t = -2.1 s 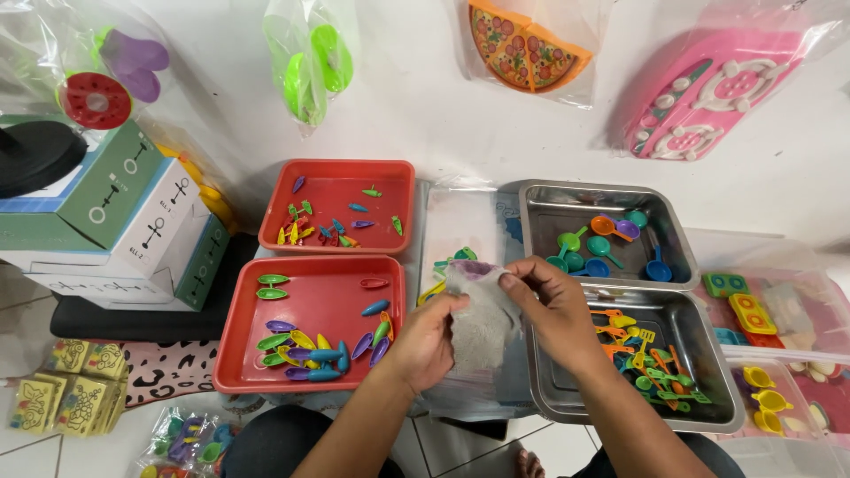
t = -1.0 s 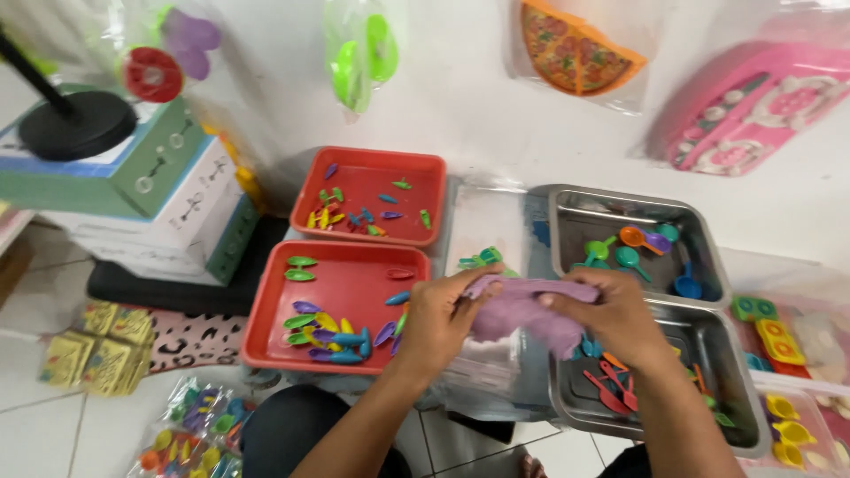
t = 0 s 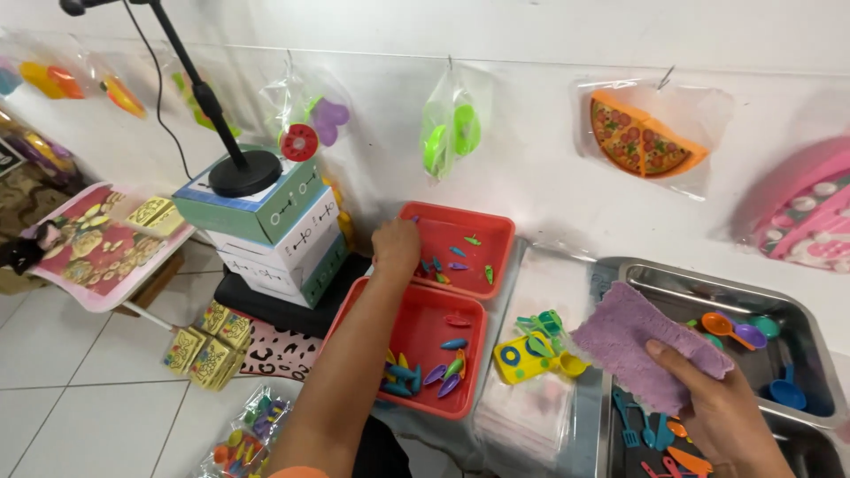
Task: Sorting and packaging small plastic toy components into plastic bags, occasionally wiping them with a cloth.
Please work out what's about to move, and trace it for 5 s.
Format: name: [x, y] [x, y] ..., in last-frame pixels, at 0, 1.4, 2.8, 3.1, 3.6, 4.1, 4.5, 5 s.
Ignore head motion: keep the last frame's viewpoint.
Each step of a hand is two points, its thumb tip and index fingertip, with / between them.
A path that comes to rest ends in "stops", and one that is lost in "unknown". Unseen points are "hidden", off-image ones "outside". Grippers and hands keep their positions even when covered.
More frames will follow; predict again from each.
purple and grey wiping cloth: [643, 345] [575, 376] [581, 356] [571, 386] [571, 388] [569, 391] [567, 395] [621, 346]
small green twin toy piece: hidden [550, 361] [539, 325] [569, 344] [572, 348] [573, 353] [569, 354] [532, 346]
left hand: [405, 235]/[404, 243] [543, 373]/[568, 351] [532, 344]/[536, 324] [547, 364]/[564, 355] [542, 372]/[562, 358] [555, 372]/[565, 370] [543, 367]/[542, 388] [532, 334]/[535, 328]
right hand: [659, 349]/[653, 341] [579, 368]/[581, 352] [608, 359]/[599, 344] [578, 370]/[577, 355] [585, 366]/[575, 355] [577, 365]/[573, 363] [577, 370]/[576, 372] [667, 327]/[630, 332]

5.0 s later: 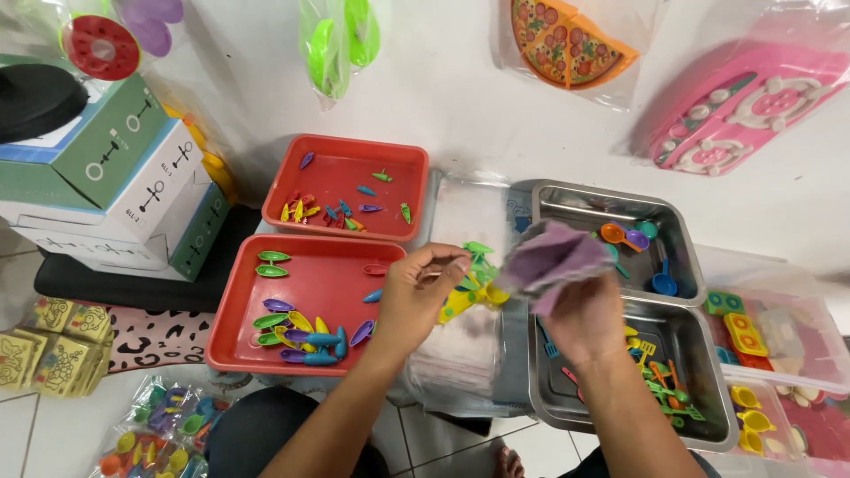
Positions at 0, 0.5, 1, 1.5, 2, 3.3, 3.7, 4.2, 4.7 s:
purple and grey wiping cloth: [555, 262] [591, 249] [594, 251] [586, 247] [557, 253] [509, 311] [509, 304] [529, 301] [512, 282]
blue twin toy piece: [320, 349] [320, 349] [320, 349] [329, 334] [465, 269] hidden [494, 279] [510, 285] [470, 250]
left hand: [467, 264]/[468, 257] [462, 268]/[470, 275] [328, 283]/[334, 270] [321, 339]/[326, 319] [464, 289]/[450, 267] [491, 296]/[510, 293] [489, 288]/[506, 276] [506, 298]/[516, 280] [464, 266]/[461, 251]
right hand: [596, 236]/[564, 246] [614, 250]/[603, 240] [612, 244]/[607, 235] [602, 238]/[596, 234] [587, 249]/[578, 236] [515, 285]/[516, 297] [514, 283]/[510, 292] [540, 270]/[527, 274] [539, 260]/[523, 260]

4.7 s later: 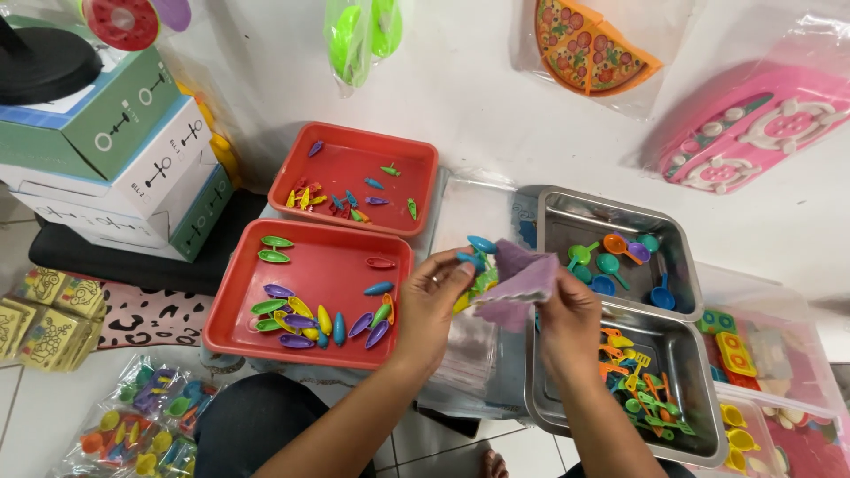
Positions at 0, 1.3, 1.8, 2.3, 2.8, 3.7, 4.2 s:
purple and grey wiping cloth: [515, 287] [506, 305] [502, 305] [499, 295] [498, 299] [613, 270] [616, 262]
blue twin toy piece: [475, 252] [516, 270] [500, 272] [493, 286] [499, 295] [475, 284] [483, 309]
left hand: [468, 267]/[466, 252] [484, 283]/[506, 277] [479, 273]/[484, 276] [488, 287]/[488, 262] [494, 292]/[492, 274] [469, 288]/[478, 272] [478, 284]/[486, 262]
right hand: [543, 267]/[527, 266] [509, 289]/[518, 280] [513, 293]/[507, 286] [502, 305]/[504, 282] [509, 305]/[502, 286] [708, 253]/[632, 241] [638, 245]/[642, 252]

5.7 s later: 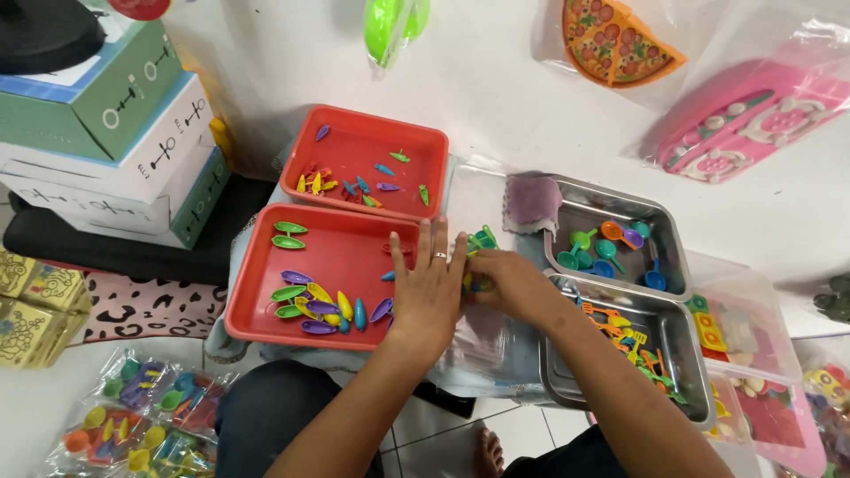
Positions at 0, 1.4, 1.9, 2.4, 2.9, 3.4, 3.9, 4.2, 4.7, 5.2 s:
yellow toy stove: [470, 280] [485, 247] [469, 248] [477, 238] [500, 242] [500, 242] [470, 242] [461, 237] [498, 214] [591, 256]
clear plastic bag: [478, 299] [479, 299] [487, 293] [489, 339] [498, 305] [497, 267] [407, 229] [399, 228] [453, 245] [511, 271]
left hand: [442, 306]/[461, 236] [438, 306]/[475, 265] [468, 292]/[471, 290] [428, 299]/[442, 283] [472, 258]/[485, 224] [492, 246]/[492, 244] [417, 194]/[425, 191] [421, 197]/[428, 197] [446, 209]/[451, 208] [529, 268]/[522, 281]
right hand: [468, 301]/[471, 279] [510, 283]/[501, 284] [486, 269]/[483, 261] [491, 249]/[483, 239] [497, 304]/[497, 241] [590, 231]/[563, 219] [466, 265]/[458, 215] [465, 253]/[452, 212] [496, 219]/[533, 161] [534, 243]/[575, 211]

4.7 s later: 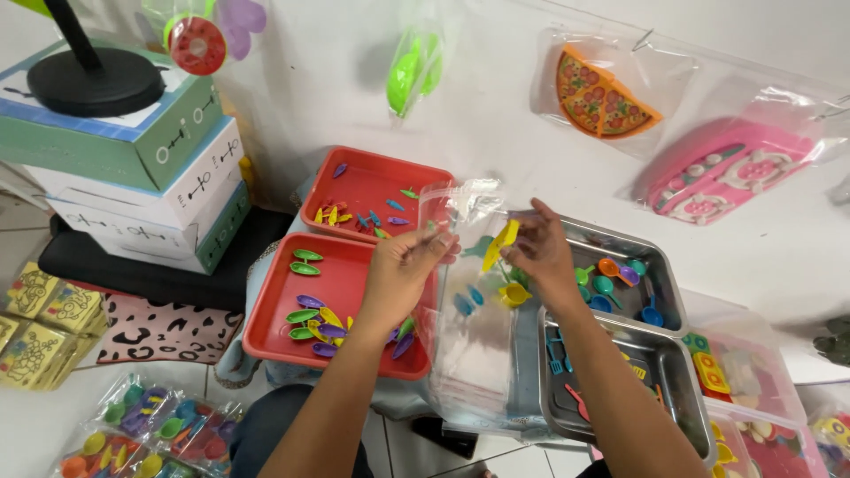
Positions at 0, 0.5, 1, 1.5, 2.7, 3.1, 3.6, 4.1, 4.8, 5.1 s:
yellow toy stove: [501, 246] [579, 280] [578, 277] [613, 279] [588, 291] [589, 290] [588, 282] [586, 286] [583, 291] [586, 293]
clear plastic bag: [461, 272] [511, 297] [485, 300] [503, 345] [498, 347] [502, 347] [501, 344] [503, 344] [501, 347] [498, 349]
left hand: [455, 240]/[459, 239] [529, 295]/[522, 307] [503, 291]/[504, 287] [531, 340]/[535, 328] [531, 328]/[536, 328] [530, 334]/[536, 328] [528, 325]/[531, 329] [536, 325]/[541, 322] [527, 325]/[532, 327] [527, 323]/[530, 311]
right hand: [500, 253]/[533, 202] [534, 273]/[570, 246] [561, 287]/[571, 259] [605, 297]/[624, 266] [571, 294]/[582, 265] [578, 290]/[587, 264] [582, 275]/[585, 258] [571, 275]/[576, 258] [562, 287]/[569, 267] [560, 288]/[565, 268]

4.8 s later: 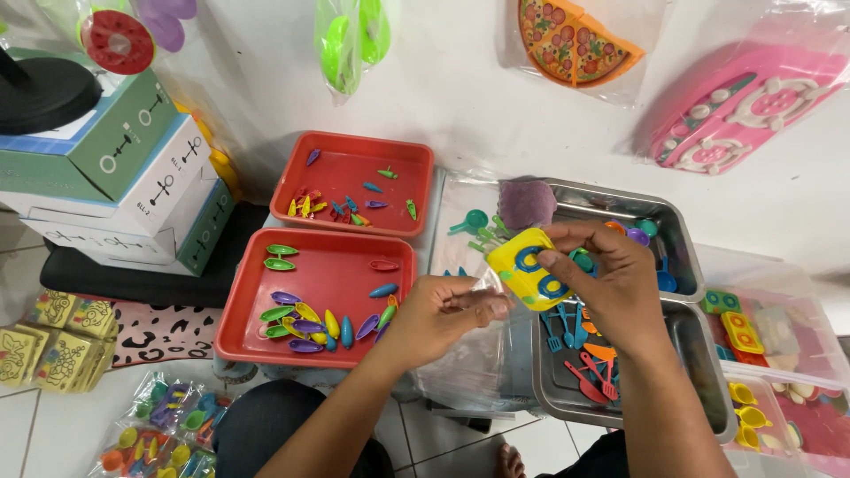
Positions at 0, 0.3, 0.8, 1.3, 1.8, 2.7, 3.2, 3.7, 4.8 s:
yellow toy stove: [530, 268] [532, 271] [522, 294] [506, 287] [496, 292] [508, 310] [514, 293] [504, 325] [456, 334]
clear plastic bag: [471, 332] [473, 332] [479, 334] [481, 316] [480, 314] [493, 311] [507, 301] [497, 303] [466, 290]
left hand: [499, 305]/[506, 306] [501, 302]/[509, 286] [498, 306]/[508, 301] [488, 281]/[493, 284] [479, 274]/[495, 260] [493, 309]/[501, 284] [498, 331]/[505, 307] [508, 326]/[519, 297] [463, 252]/[455, 229]
right hand: [540, 257]/[548, 233] [537, 259]/[543, 235] [523, 276]/[525, 258] [516, 295]/[525, 231] [530, 281]/[529, 256] [522, 295]/[519, 267] [536, 277]/[538, 268] [538, 273]/[542, 259] [491, 298]/[486, 269]

